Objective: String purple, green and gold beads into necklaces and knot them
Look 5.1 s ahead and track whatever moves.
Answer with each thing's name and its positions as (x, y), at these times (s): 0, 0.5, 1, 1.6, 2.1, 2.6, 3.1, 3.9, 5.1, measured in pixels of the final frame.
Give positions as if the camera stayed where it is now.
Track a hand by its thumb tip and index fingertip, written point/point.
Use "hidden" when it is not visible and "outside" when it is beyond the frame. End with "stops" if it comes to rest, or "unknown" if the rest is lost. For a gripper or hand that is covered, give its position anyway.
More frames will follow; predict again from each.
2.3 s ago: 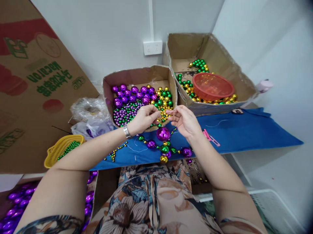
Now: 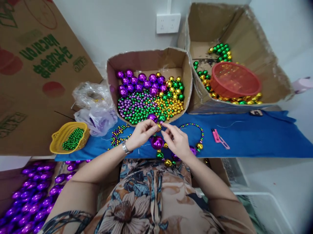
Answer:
purple, green and gold bead necklace: (169, 144) (166, 143) (172, 141) (169, 141) (172, 141) (172, 138) (172, 136) (172, 137) (170, 136)
left hand: (160, 126)/(157, 129) (161, 125)/(158, 128) (164, 129)/(160, 132) (172, 128)/(168, 131) (184, 127)/(180, 130) (167, 122)/(166, 124) (165, 125)/(164, 121) (166, 130)/(169, 125) (153, 121)/(150, 127)
right hand: (164, 133)/(162, 124) (167, 123)/(165, 123) (132, 51)/(139, 70) (171, 126)/(168, 125) (196, 127)/(193, 129) (182, 125)/(180, 127) (170, 122)/(168, 126) (170, 125)/(169, 128) (186, 120)/(190, 125)

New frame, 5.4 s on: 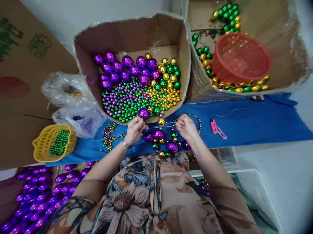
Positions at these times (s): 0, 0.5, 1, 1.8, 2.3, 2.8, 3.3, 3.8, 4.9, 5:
left hand: (145, 120)/(141, 127) (153, 122)/(157, 120) (156, 124)/(159, 126) (157, 126)/(158, 123) (155, 124)/(160, 123) (154, 122)/(155, 122) (154, 123)/(156, 122) (154, 123)/(156, 121) (153, 120)/(147, 126) (152, 119)/(147, 126)
right hand: (180, 116)/(185, 122) (170, 126)/(169, 126) (152, 111)/(147, 109) (162, 126)/(159, 124) (159, 123)/(154, 123) (165, 122)/(164, 125) (156, 123)/(154, 122) (158, 123)/(157, 121) (177, 113)/(180, 119) (177, 113)/(179, 119)

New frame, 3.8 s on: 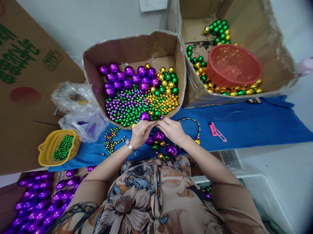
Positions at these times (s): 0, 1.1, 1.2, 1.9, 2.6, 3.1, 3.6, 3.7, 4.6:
pink thread snips: (221, 135) (221, 135) (221, 135) (221, 135) (221, 135) (217, 124) (169, 128) (170, 128) (207, 136)
left hand: (154, 126)/(156, 124) (152, 123)/(147, 129) (151, 122)/(147, 129) (166, 133)/(170, 123) (160, 131)/(166, 126) (161, 132)/(166, 123) (160, 135)/(167, 123) (160, 135)/(167, 123) (158, 131)/(162, 115)
right hand: (157, 126)/(157, 124) (175, 117)/(179, 122) (175, 116)/(178, 122) (171, 121)/(168, 124) (216, 127)/(215, 124) (217, 129)/(217, 122) (171, 131)/(165, 128) (170, 131)/(164, 129) (212, 128)/(215, 126)

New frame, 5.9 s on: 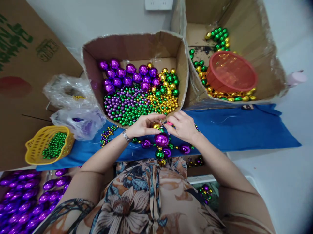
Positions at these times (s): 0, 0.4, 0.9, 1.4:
purple, green and gold bead necklace: (163, 142) (163, 141) (163, 138) (170, 125)
pink lighter: (170, 124) (175, 122) (184, 131) hidden
left hand: (160, 134)/(166, 117) (161, 132)/(166, 116) (162, 129)/(166, 112) (164, 101)/(155, 67)
right hand: (164, 124)/(169, 123) (170, 128)/(171, 123) (180, 133)/(181, 124) (197, 129)/(196, 124)

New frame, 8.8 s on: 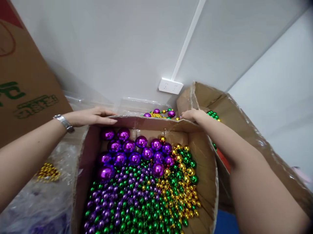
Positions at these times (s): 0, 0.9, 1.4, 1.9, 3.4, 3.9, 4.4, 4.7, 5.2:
left hand: (116, 123)/(122, 120) (113, 124)/(112, 122) stops
right hand: (181, 121)/(181, 119) (183, 100)/(183, 94) (175, 121)/(167, 114) (171, 124)/(164, 122) unknown

